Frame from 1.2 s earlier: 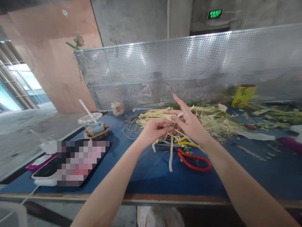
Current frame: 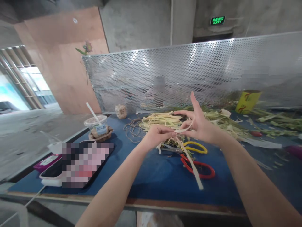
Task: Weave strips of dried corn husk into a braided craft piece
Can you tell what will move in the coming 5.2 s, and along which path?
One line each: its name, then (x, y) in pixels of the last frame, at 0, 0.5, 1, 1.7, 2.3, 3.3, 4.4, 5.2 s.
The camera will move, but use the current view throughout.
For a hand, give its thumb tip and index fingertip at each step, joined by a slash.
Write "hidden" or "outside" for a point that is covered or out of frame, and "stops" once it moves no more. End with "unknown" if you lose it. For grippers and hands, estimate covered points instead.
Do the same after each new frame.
braided corn husk strips: (178, 134) (170, 133) (165, 129) (168, 131) (171, 135) (168, 135) (173, 135) (173, 133)
left hand: (178, 134)/(179, 137) (175, 133)/(175, 135) (164, 128)/(167, 125) (168, 132)/(169, 124) (173, 138)/(173, 131) (169, 134)/(170, 133) (173, 139)/(178, 139) (171, 130)/(176, 139)
right hand: (180, 133)/(192, 94) (164, 123)/(164, 125) (179, 134)/(169, 130) (175, 134)/(167, 133) (174, 134)/(173, 134) (177, 138)/(170, 138) (172, 136)/(173, 133) (175, 134)/(176, 132)

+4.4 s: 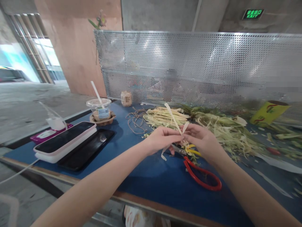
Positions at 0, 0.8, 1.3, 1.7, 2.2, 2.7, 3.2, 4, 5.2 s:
braided corn husk strips: (182, 135) (184, 133) (181, 136) (182, 137) (184, 134) (186, 143) (181, 140) (182, 139) (182, 143)
left hand: (182, 139)/(188, 140) (183, 129)/(186, 139) (190, 144)/(186, 145) (193, 150)/(186, 148) (189, 136)/(187, 146) (187, 141)/(185, 151) (188, 143)/(185, 152) (184, 142)/(186, 147) (182, 143)/(188, 146)
right hand: (182, 135)/(181, 132) (186, 134)/(187, 132) (184, 137)/(184, 137) (183, 138)/(185, 138) (190, 132)/(188, 136) (177, 126)/(175, 121) (168, 127)/(164, 127) (191, 140)/(185, 142) (191, 147)/(185, 147)

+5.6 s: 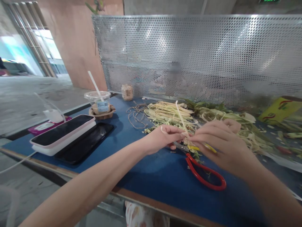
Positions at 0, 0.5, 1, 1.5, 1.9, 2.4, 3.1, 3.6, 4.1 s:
braided corn husk strips: (187, 136) (188, 135) (189, 134) (188, 136) (191, 136) (202, 128) (212, 126) (198, 128) (196, 126)
left hand: (190, 136)/(192, 140) (192, 136)/(192, 141) (193, 144)/(193, 143) (194, 142)/(188, 133) (192, 143)/(183, 126) (189, 143)/(183, 126) (180, 145)/(182, 130) (184, 126)/(183, 128) unknown
right hand: (197, 143)/(191, 141) (195, 143)/(191, 143) (197, 141)/(192, 138) (186, 144)/(183, 128) (186, 145)/(184, 137) (198, 127)/(197, 125) (208, 122)/(207, 119) (195, 131)/(194, 131) (199, 129)/(196, 127)

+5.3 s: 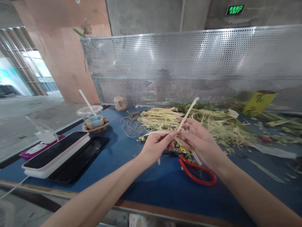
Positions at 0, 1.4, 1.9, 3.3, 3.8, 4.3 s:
left hand: (176, 133)/(178, 142) (175, 133)/(174, 136) (178, 139)/(175, 135) (176, 135)/(178, 131) (181, 141)/(180, 143) (177, 136)/(179, 133)
right hand: (182, 131)/(178, 121) (181, 141)/(185, 145) (176, 140)/(171, 128) (177, 134)/(173, 135) (180, 132)/(182, 134) (185, 125)/(183, 130)

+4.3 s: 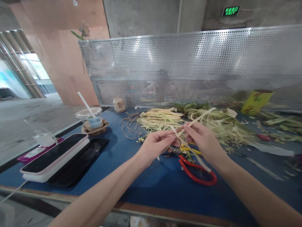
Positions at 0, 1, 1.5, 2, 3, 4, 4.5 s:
braided corn husk strips: (179, 135) (176, 135) (175, 136) (175, 136) (177, 137) (176, 137) (170, 135)
left hand: (177, 137)/(179, 134) (170, 129)/(170, 137) (174, 133)/(176, 135) (172, 132)/(174, 135) (179, 143)/(168, 137) (179, 138)/(177, 139) (174, 131)/(169, 135)
right hand: (184, 126)/(182, 131) (177, 134)/(179, 142) (175, 135)/(177, 146) (175, 135)/(178, 147) (176, 135)/(176, 138) (177, 136)/(170, 127) (176, 149)/(166, 150)

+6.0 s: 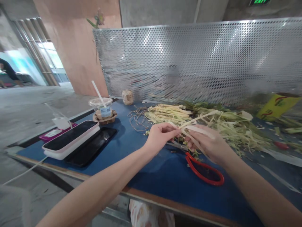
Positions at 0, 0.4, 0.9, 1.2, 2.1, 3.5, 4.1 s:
braided corn husk strips: (182, 130) (181, 130) (183, 134) (184, 134) (187, 135) (185, 134) (188, 134)
left hand: (183, 131)/(180, 132) (181, 130)/(178, 131) (184, 133)/(180, 136) (185, 134)/(181, 135) (190, 138)/(186, 140) (187, 134)/(184, 138) (191, 140)/(181, 144)
right hand: (188, 132)/(187, 133) (186, 141)/(186, 142) (187, 141)/(182, 140) (190, 138)/(184, 130) (189, 136)/(190, 136) (194, 131)/(193, 124) (190, 135)/(189, 131)

